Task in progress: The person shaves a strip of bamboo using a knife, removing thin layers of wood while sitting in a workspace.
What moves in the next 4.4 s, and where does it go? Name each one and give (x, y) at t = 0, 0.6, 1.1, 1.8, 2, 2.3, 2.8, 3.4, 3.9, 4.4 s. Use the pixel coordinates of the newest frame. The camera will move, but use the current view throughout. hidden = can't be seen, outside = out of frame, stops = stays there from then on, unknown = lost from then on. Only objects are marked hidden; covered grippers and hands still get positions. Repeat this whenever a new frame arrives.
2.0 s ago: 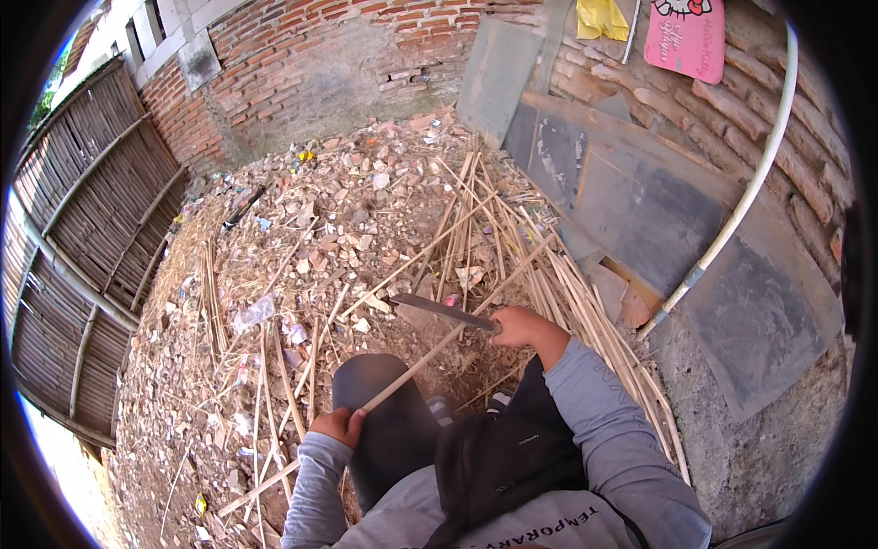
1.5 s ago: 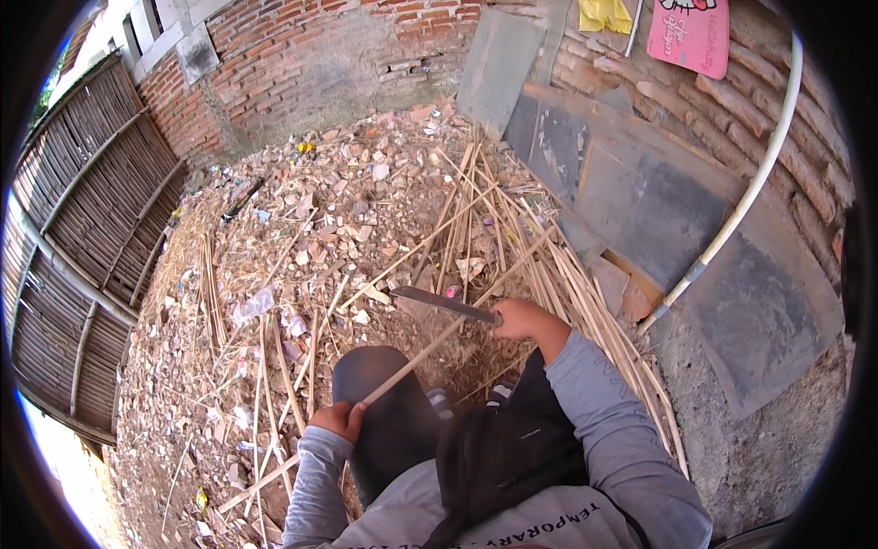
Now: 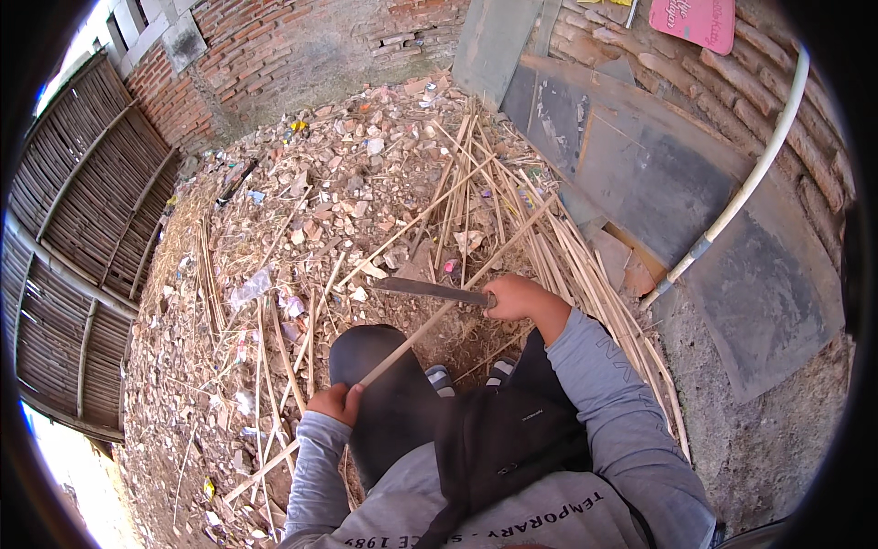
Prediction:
long dark-bladed knife: (442, 291) (449, 277) (450, 279) (448, 277) (450, 276) (450, 275) (450, 276) (444, 289) (444, 283) (450, 274)

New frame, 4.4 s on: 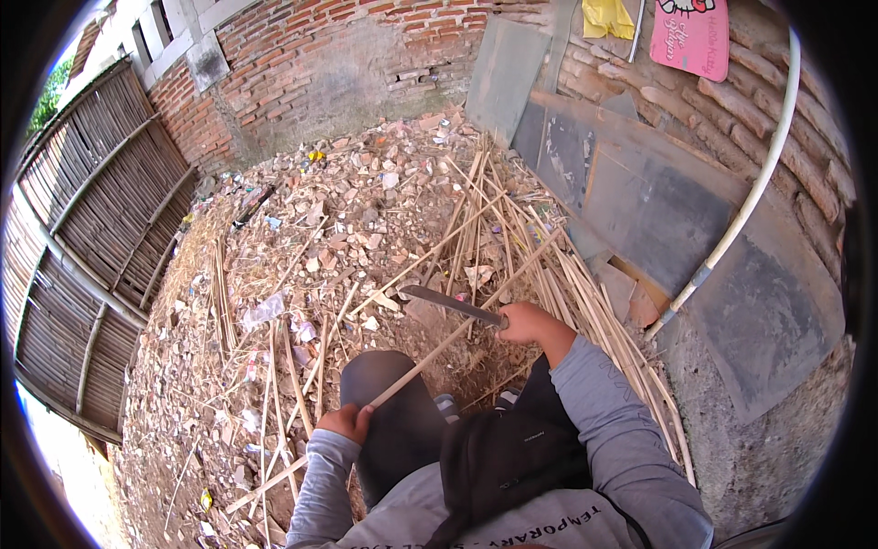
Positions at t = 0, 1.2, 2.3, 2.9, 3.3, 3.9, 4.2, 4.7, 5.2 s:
long dark-bladed knife: (460, 306) (459, 307) (459, 308) (459, 309) (459, 308) (460, 308) (461, 304) (455, 311) (447, 320)

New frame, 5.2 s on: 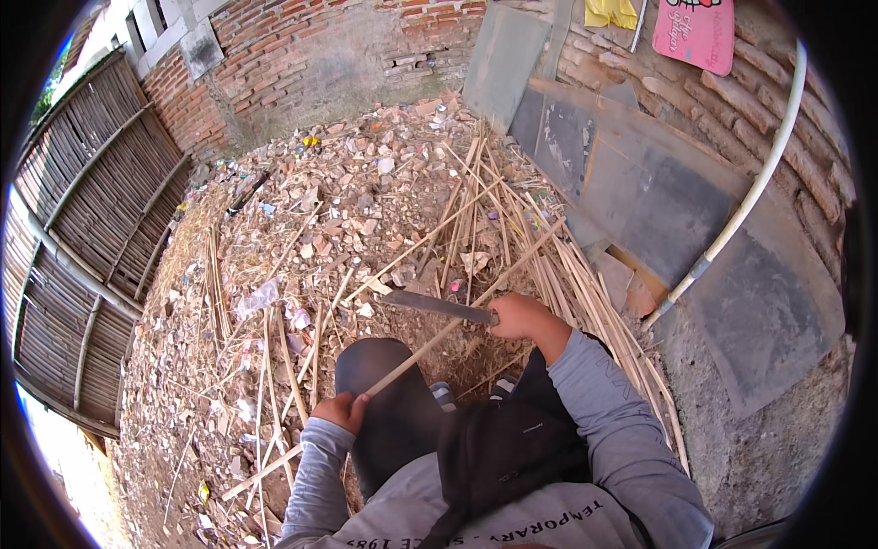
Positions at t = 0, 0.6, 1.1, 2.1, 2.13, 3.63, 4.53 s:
long dark-bladed knife: (444, 306) (454, 296) stops

